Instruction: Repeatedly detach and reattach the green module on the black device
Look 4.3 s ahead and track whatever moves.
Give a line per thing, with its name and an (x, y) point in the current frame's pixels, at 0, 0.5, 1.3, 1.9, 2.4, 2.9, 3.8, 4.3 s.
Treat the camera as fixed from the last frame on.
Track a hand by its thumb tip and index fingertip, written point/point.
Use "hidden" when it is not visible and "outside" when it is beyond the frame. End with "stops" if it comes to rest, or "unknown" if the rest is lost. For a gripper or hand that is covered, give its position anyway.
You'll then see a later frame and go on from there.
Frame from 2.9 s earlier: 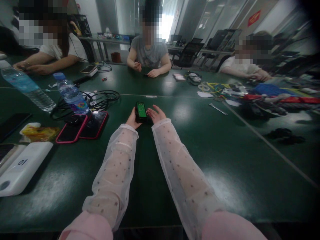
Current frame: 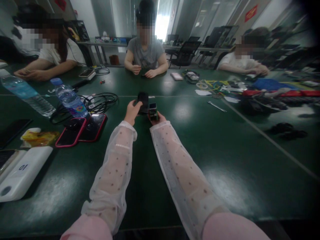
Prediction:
green circuit board module: (153, 112) (153, 112) (153, 112) (153, 112) (154, 112) (151, 109) (138, 109) hidden
right hand: (156, 110)/(153, 108) (156, 111)/(152, 108) (156, 110)/(153, 108) (157, 110)/(154, 108) (157, 111)/(154, 108) (155, 106)/(156, 102) (137, 110)/(136, 101) (156, 108)/(153, 107)

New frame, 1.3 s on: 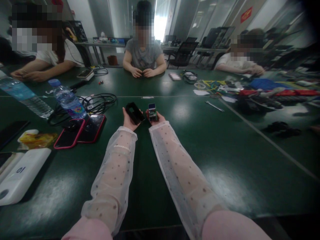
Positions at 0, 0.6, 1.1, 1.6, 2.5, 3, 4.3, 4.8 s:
black plastic device case: (134, 113) (130, 114) (131, 115) (134, 114) (133, 115) hidden (136, 115) (144, 115)
green circuit board module: (152, 113) (152, 113) (153, 113) (150, 109) (137, 109) hidden (138, 112) hidden
right hand: (155, 110)/(151, 108) (156, 111)/(152, 108) (156, 111)/(153, 108) (154, 106)/(155, 102) (136, 110)/(135, 102) (155, 108)/(152, 108) (158, 110)/(154, 108) (154, 109)/(150, 107)

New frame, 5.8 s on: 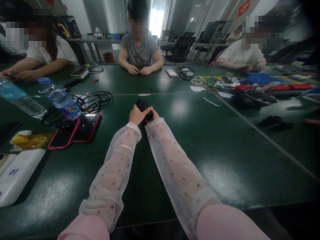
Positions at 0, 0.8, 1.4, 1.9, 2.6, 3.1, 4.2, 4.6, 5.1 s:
black plastic device case: (144, 109) (144, 106) (131, 100) (132, 110) stops
green circuit board module: hidden hidden (148, 109) (148, 110) (147, 110) (147, 110) (146, 110) (148, 108) (137, 105)
left hand: (150, 108)/(142, 106) (149, 108)/(140, 103) (129, 100)/(131, 102) (126, 105)/(138, 107) (126, 105)/(138, 108) (126, 105)/(138, 108) (126, 105)/(139, 107) (126, 106)/(139, 108) (127, 105)/(140, 106)
right hand: (150, 106)/(146, 105) (151, 106)/(146, 105) (151, 108)/(147, 106) (151, 108)/(146, 105) (151, 107)/(146, 105) (151, 106)/(147, 105) (150, 107)/(146, 105) (151, 105)/(151, 102) (137, 103)/(139, 95)

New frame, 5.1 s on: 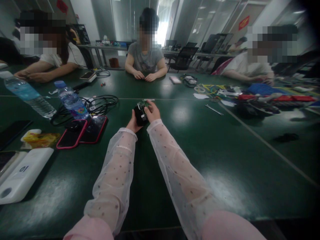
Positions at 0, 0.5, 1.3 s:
right hand: (144, 107)/(146, 100) (140, 109)/(142, 102) (159, 113)/(156, 112)

